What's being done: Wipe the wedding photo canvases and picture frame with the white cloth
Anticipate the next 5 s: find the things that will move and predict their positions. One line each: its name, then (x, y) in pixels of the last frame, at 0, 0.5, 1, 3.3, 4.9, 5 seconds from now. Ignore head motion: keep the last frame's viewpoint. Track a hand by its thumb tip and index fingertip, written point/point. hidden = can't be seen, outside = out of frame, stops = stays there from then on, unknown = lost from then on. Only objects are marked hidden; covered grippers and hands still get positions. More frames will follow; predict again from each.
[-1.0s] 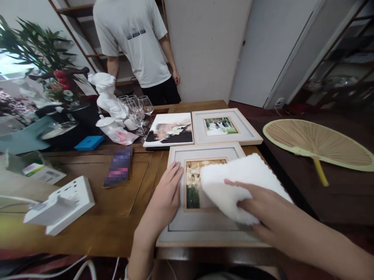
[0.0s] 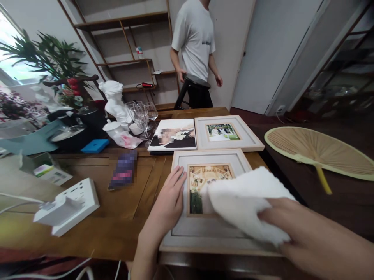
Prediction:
white cloth: (252, 204) (230, 153) (250, 225) (242, 163) hidden (261, 140)
right hand: (290, 241)/(256, 231) (227, 176)/(215, 175) (263, 252)/(238, 256) (261, 169)/(256, 178) unknown

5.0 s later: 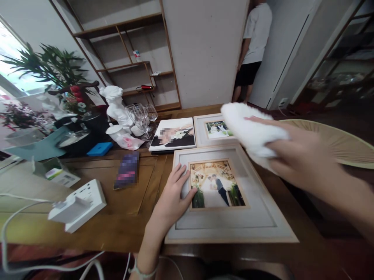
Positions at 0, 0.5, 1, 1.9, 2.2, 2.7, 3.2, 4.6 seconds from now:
white cloth: (254, 134) (214, 150) (286, 153) (265, 209) (255, 190) (239, 147) (262, 216) (260, 210)
right hand: (270, 160)/(259, 160) (216, 169)/(207, 171) (289, 156)/(267, 156) (266, 235)/(253, 237) (268, 221)/(247, 211) (236, 166)/(224, 163) (264, 248)/(244, 247) (259, 235)/(229, 225)

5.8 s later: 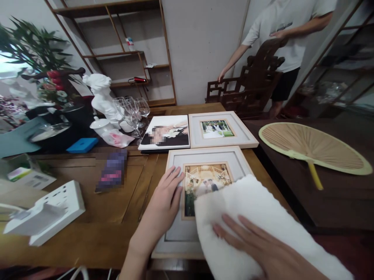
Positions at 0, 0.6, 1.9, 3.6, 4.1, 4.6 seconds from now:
white cloth: (254, 227) (231, 158) (239, 215) (227, 131) (218, 184) (240, 154)
right hand: (246, 257)/(221, 251) (225, 183)/(215, 180) (233, 254)/(223, 250) (241, 156)/(232, 160) (211, 221)/(206, 217) (251, 160)/(245, 171)

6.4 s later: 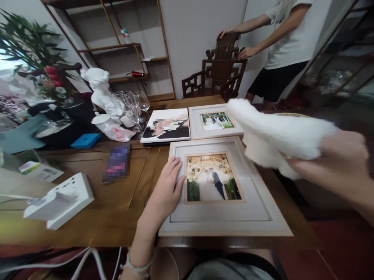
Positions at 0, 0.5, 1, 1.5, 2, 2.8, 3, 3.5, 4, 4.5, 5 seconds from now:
white cloth: hidden (198, 141) (246, 140) (236, 146) (249, 175) (274, 213) (258, 179) (239, 151) (254, 198) (238, 150) (242, 178)

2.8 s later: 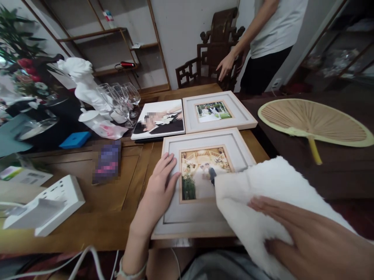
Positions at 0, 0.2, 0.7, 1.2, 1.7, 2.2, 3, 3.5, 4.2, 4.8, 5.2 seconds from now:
white cloth: (275, 212) (256, 174) (236, 144) (252, 194) (235, 143) (240, 174) (253, 226) (238, 135) (235, 207) (219, 147) (242, 214)
right hand: (282, 243)/(264, 243) (268, 204)/(241, 196) (237, 170)/(219, 168) (246, 225)/(234, 229) (233, 170)/(216, 167) (247, 218)/(225, 217) (236, 269)/(228, 262) (232, 156)/(214, 148) (232, 259)/(211, 246) (218, 171)/(200, 167) (252, 255)/(228, 259)

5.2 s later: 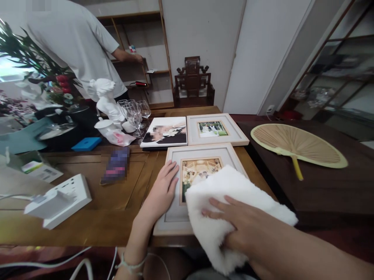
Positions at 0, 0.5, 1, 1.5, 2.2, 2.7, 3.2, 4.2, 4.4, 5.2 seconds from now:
white cloth: (233, 213) (219, 145) (221, 197) (199, 154) (220, 201) (269, 155) (187, 149) (247, 199) (237, 163) hidden
left hand: (178, 177)/(181, 167) (178, 177)/(181, 166) (176, 177)/(181, 166) (172, 173)/(174, 160) (178, 176)/(181, 168) (187, 185)/(183, 171) (187, 183)/(188, 171) (186, 184)/(184, 171) stops
right hand: (240, 247)/(220, 251) (217, 163)/(202, 160) (233, 219)/(216, 228) (193, 172)/(183, 167) (197, 233)/(202, 232) (280, 161)/(271, 161) (189, 164)/(182, 165) (261, 230)/(232, 224) (242, 184)/(221, 177) unknown

